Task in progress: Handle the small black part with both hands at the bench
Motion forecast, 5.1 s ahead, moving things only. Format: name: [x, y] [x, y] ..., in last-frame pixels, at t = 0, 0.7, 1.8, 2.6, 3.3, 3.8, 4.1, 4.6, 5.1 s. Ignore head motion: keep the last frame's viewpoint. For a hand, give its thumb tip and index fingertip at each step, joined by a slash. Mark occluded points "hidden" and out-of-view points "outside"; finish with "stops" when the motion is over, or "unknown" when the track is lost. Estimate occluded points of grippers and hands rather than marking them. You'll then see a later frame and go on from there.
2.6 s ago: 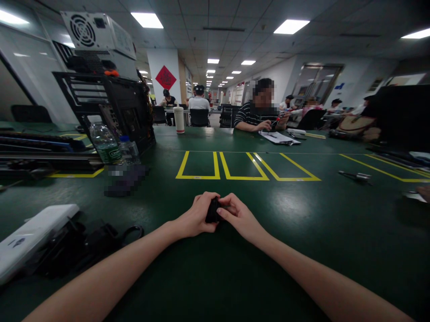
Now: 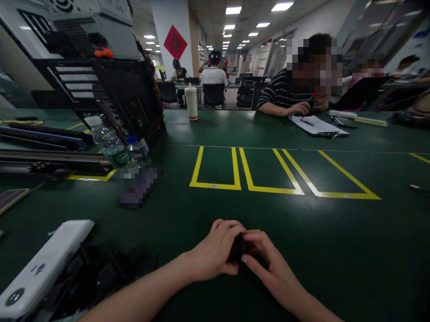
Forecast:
right hand: [245, 256]/[241, 239] [247, 258]/[242, 238] [246, 258]/[241, 238] [246, 260]/[243, 246] [248, 261]/[244, 250] [248, 260]/[243, 248] [247, 259]/[242, 246] [245, 254]/[239, 235] [245, 264]/[241, 248]

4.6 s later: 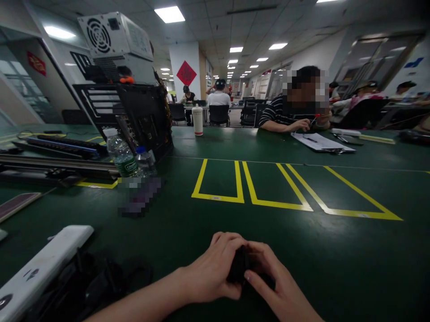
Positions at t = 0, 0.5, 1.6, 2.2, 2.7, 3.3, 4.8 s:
small black plastic part: [239, 265] [238, 270] [237, 272] stops
left hand: [238, 291]/[251, 247] [235, 291]/[251, 253] [236, 293]/[252, 257] [236, 292]/[251, 256] [238, 294]/[253, 260] [237, 294]/[252, 258] [242, 301]/[252, 259]
right hand: [247, 271]/[242, 249] [247, 284]/[244, 264] [248, 286]/[245, 268] [248, 286]/[244, 268] [247, 281]/[244, 261] [247, 282]/[243, 266] [247, 291]/[245, 270]

